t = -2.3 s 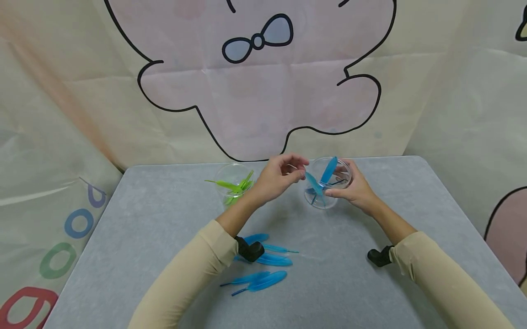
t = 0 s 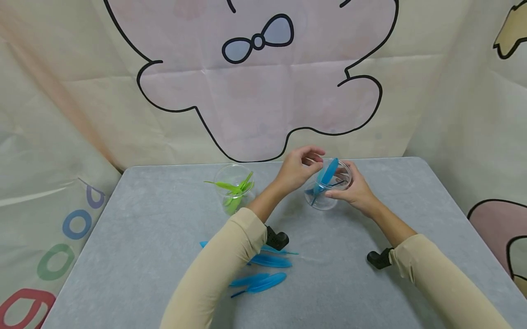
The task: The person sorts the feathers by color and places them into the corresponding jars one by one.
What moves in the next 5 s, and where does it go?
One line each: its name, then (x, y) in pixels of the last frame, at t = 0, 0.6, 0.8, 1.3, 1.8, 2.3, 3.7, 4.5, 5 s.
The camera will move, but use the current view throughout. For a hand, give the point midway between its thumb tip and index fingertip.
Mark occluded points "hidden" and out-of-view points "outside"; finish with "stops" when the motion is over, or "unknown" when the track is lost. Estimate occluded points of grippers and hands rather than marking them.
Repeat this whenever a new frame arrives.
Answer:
slender light blue feather: (276, 250) (276, 250) (276, 250) (276, 250) (276, 250) (283, 250) (292, 244) (301, 210) (312, 182)
left hand: (328, 159) (312, 174) (312, 192) (299, 239) (291, 249) (290, 251) (298, 247) (309, 206) (321, 176)

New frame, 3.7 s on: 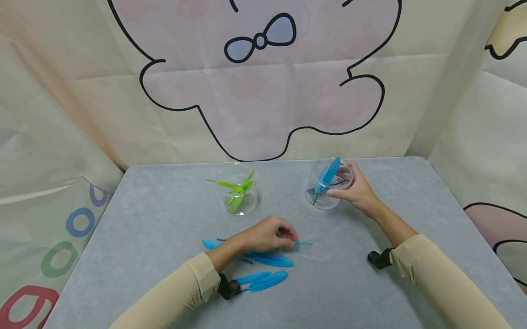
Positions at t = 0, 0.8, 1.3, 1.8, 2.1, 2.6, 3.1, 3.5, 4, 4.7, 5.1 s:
slender light blue feather: (293, 244) (302, 210) (314, 181) (325, 165) (325, 167) (324, 174) (323, 178) (320, 183) (320, 187) hidden hidden
left hand: (299, 246) (311, 206) (323, 175) (334, 157) (333, 158) (333, 166) (332, 168) (331, 169) (324, 178) (290, 217) (272, 230)

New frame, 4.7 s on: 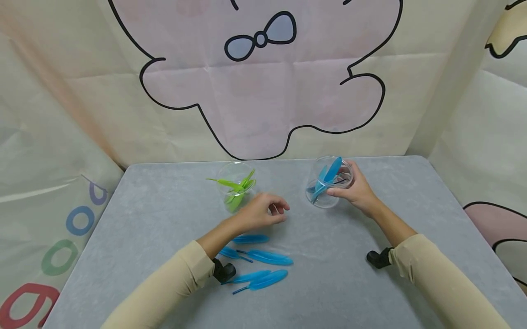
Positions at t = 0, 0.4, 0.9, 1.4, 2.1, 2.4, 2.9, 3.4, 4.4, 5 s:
blue feather with rounded tip: (249, 239) (249, 239) (249, 239) (255, 238) (258, 239) (261, 237) (268, 230) (290, 199) (319, 153) (328, 154)
left hand: (291, 216) (272, 230) (264, 236) (264, 237) (264, 239) (268, 236) (285, 226) (300, 192) (320, 145) (332, 144)

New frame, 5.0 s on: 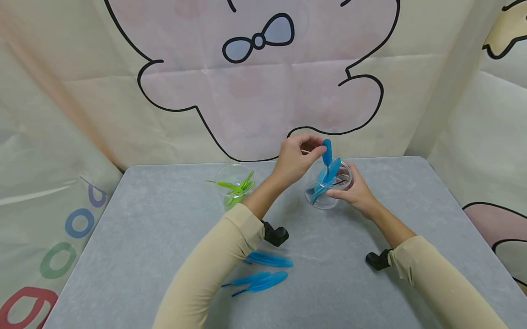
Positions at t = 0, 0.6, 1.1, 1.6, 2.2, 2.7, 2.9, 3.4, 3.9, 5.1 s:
blue feather with rounded tip: (327, 155) (326, 167) (327, 175) stops
large blue feather: (268, 260) (268, 260) (268, 260) (268, 260) (268, 260) (268, 260) (268, 260) (273, 261) (273, 260) (282, 240)
left hand: (331, 146) (330, 158) (332, 164) (321, 176) (298, 236) (288, 260) (286, 262) (284, 262) (284, 262) (300, 233)

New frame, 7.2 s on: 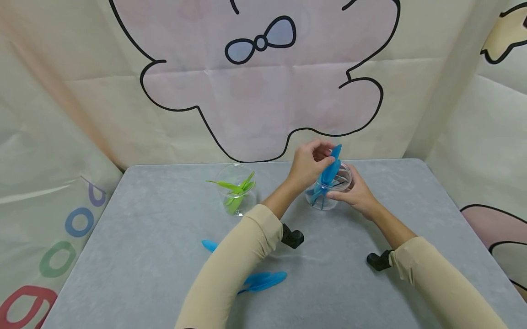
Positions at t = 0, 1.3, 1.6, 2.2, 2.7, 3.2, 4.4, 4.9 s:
large blue feather: (332, 165) (332, 177) (332, 177) hidden hidden hidden hidden hidden
blue feather with dark quill: (211, 246) (211, 246) (211, 246) (211, 246) (211, 246) (233, 251) (276, 229) (290, 204)
left hand: (339, 152) (322, 192) (308, 214) (272, 244) (253, 260) (251, 262) (287, 235) (307, 209)

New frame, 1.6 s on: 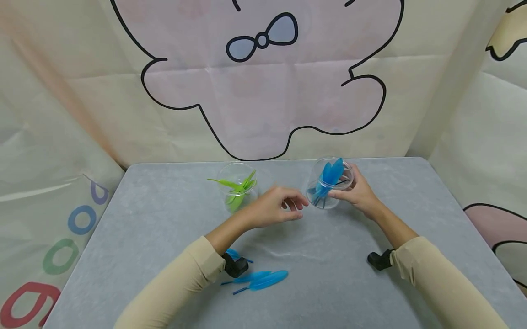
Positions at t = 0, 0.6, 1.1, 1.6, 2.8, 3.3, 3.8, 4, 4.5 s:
blue feather with dark quill: (232, 254) (232, 254) (232, 254) (233, 251) (277, 228) (291, 204) (316, 174) (321, 170) (324, 164)
left hand: (310, 213) (273, 243) (255, 259) (252, 261) (288, 234) (308, 208) (328, 176) (336, 164) (347, 145)

